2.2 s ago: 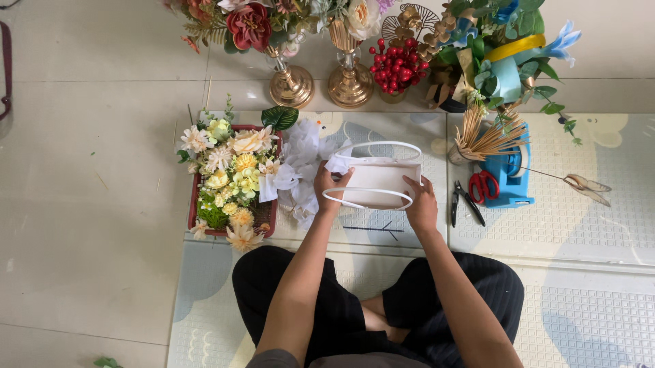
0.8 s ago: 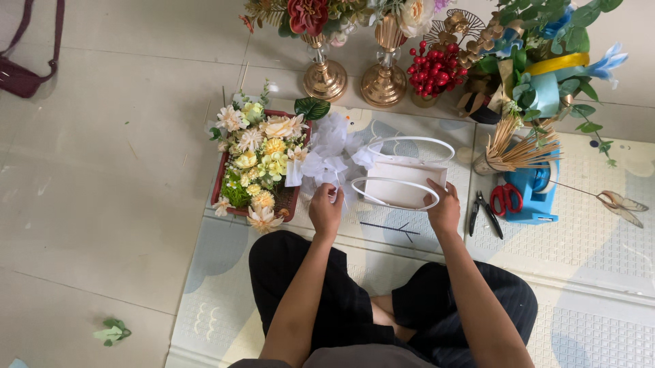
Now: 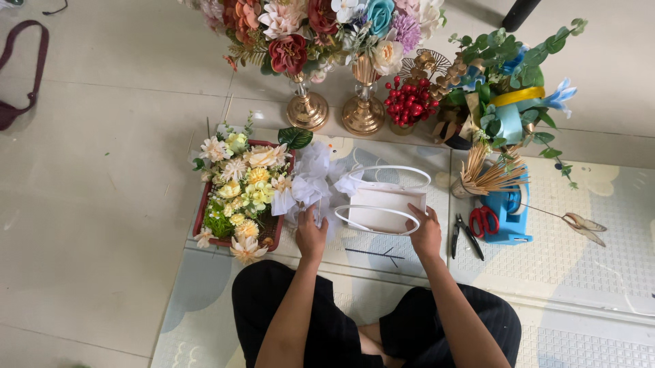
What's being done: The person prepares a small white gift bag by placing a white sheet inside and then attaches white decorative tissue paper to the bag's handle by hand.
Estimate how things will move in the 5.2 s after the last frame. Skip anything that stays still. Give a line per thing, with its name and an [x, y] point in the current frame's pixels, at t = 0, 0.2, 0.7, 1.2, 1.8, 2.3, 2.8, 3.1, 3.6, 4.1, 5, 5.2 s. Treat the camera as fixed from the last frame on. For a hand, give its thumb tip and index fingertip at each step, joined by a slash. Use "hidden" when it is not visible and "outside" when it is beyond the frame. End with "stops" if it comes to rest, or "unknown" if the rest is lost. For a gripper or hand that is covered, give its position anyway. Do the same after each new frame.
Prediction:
white tissue pick on stick: hidden hidden [307, 189] [306, 172] [309, 167] [309, 167] [307, 176] [305, 184] [293, 181] [329, 194] [335, 191] [336, 192]
left hand: [325, 220]/[315, 207] [328, 213]/[318, 209] [318, 207]/[315, 209] [318, 199]/[317, 192] [324, 197]/[320, 183] [317, 182]/[321, 184] [300, 181]/[322, 183] [327, 200]/[329, 192] [314, 186]/[313, 178] [350, 200]/[349, 196] stops
right hand: [411, 223]/[410, 205] [411, 223]/[410, 205] [410, 222]/[409, 205] [436, 233]/[439, 230] [338, 230]/[334, 219] [338, 224]/[338, 218] [345, 227]/[343, 223] [347, 226]/[344, 222] [382, 240]/[377, 234] [440, 223]/[434, 216] [420, 210]/[415, 202] [414, 216]/[409, 206]

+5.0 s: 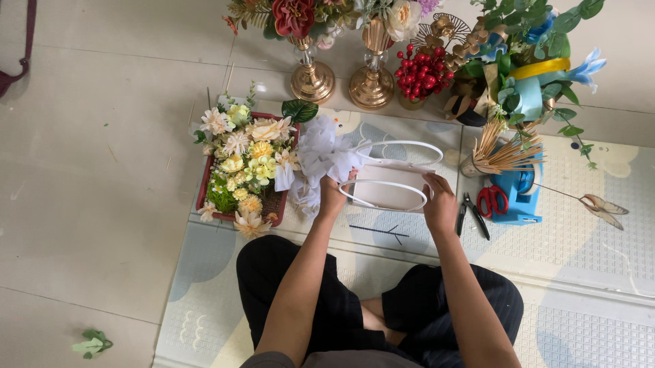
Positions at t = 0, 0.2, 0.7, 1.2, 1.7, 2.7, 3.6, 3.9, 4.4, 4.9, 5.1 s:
white tissue pick on stick: [341, 166] [341, 166] [347, 166] stops
left hand: [357, 172]/[355, 168] [355, 172]/[354, 169] [357, 174]/[355, 169] [358, 175]/[357, 170] [363, 177]/[357, 167] [358, 174]/[348, 176] [365, 174]/[356, 170] [366, 180]/[352, 173] [363, 172]/[354, 171] [363, 175]/[353, 173] [349, 184]/[345, 171]
right hand: [428, 186]/[423, 178] [421, 192]/[417, 182] stops

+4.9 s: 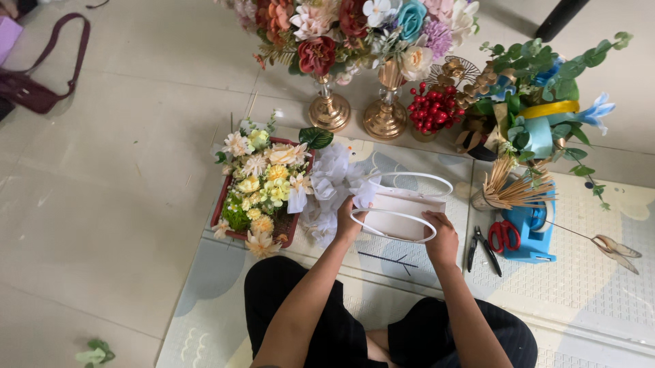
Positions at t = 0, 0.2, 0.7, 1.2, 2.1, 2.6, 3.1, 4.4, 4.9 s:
white tissue pick on stick: hidden hidden hidden [324, 200] [305, 171] [323, 197] [330, 209] [356, 199] [359, 197]
left hand: [373, 204]/[364, 201] [359, 212]/[355, 199] [309, 224]/[308, 216] [320, 210]/[316, 205] [322, 187]/[322, 181] [345, 209]/[342, 206] [353, 219]/[355, 216] [365, 213]/[360, 217] [367, 212]/[361, 213]
right hand: [429, 227]/[423, 216] [431, 226]/[423, 216] [431, 228]/[423, 216] [431, 228]/[422, 217] [432, 229]/[423, 218] [421, 215]/[416, 209] [375, 214]/[362, 201] [437, 234]/[437, 220] [438, 235]/[436, 217]

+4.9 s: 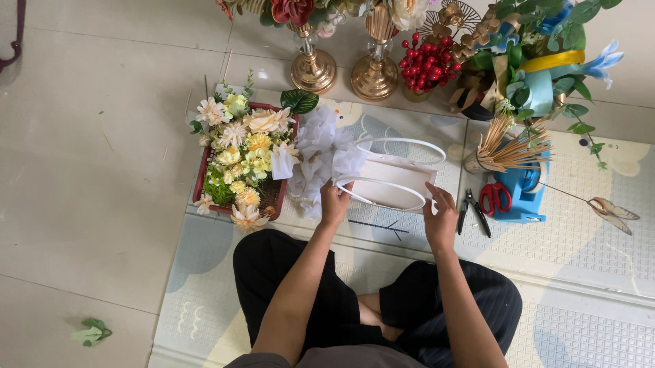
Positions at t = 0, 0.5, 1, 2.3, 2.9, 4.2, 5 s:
white tissue pick on stick: [346, 164] [343, 166] [347, 167] [352, 167] [355, 174] [350, 170] [348, 170]
left hand: [355, 180]/[349, 181] [358, 177]/[352, 182] [353, 181]/[342, 168] [348, 183]/[348, 171] [352, 186]/[351, 175] [353, 185]/[347, 173] [295, 179]/[283, 178]

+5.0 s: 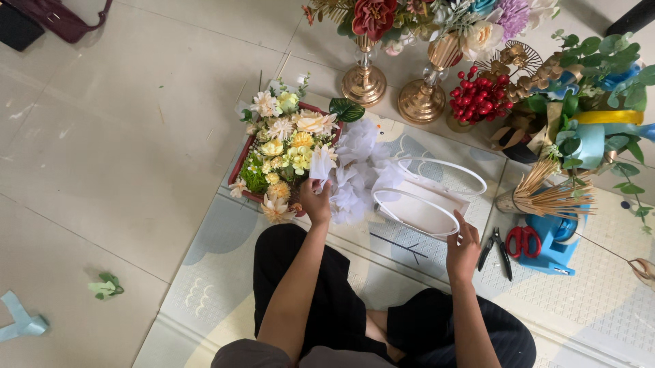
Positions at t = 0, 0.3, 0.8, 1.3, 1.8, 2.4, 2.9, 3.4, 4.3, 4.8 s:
white tissue pick on stick: [320, 165] [318, 160] [314, 150] [353, 168] [362, 174] [376, 178] [384, 183] stops
left hand: [329, 182]/[318, 179] [326, 176]/[320, 176] [319, 171]/[316, 168] [361, 189]/[360, 186] [369, 195]/[367, 192] [379, 201]/[376, 200] [383, 205]/[381, 202] [380, 203]/[378, 200] [374, 201]/[373, 194] [375, 199]/[376, 192]
right hand: [455, 232]/[457, 212] [455, 232]/[456, 212] [455, 232]/[457, 213] [449, 217]/[444, 209] [402, 214]/[393, 212] [408, 203]/[389, 178] [403, 208]/[391, 182] [431, 206]/[419, 186] [459, 232]/[453, 217] [458, 233]/[449, 222]

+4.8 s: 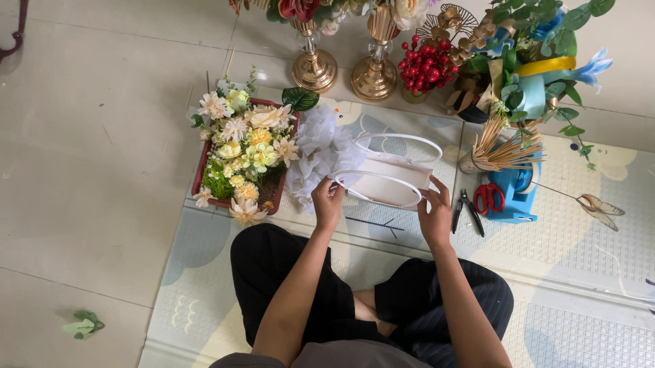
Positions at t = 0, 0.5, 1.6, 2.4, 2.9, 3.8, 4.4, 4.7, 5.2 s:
left hand: [341, 183]/[341, 176] [345, 186]/[344, 185] [348, 188]/[343, 182] [344, 189]/[340, 183] [345, 190]/[344, 190] [336, 182]/[327, 175] [358, 164]/[365, 160] [350, 165]/[355, 159] [331, 173]/[334, 160]

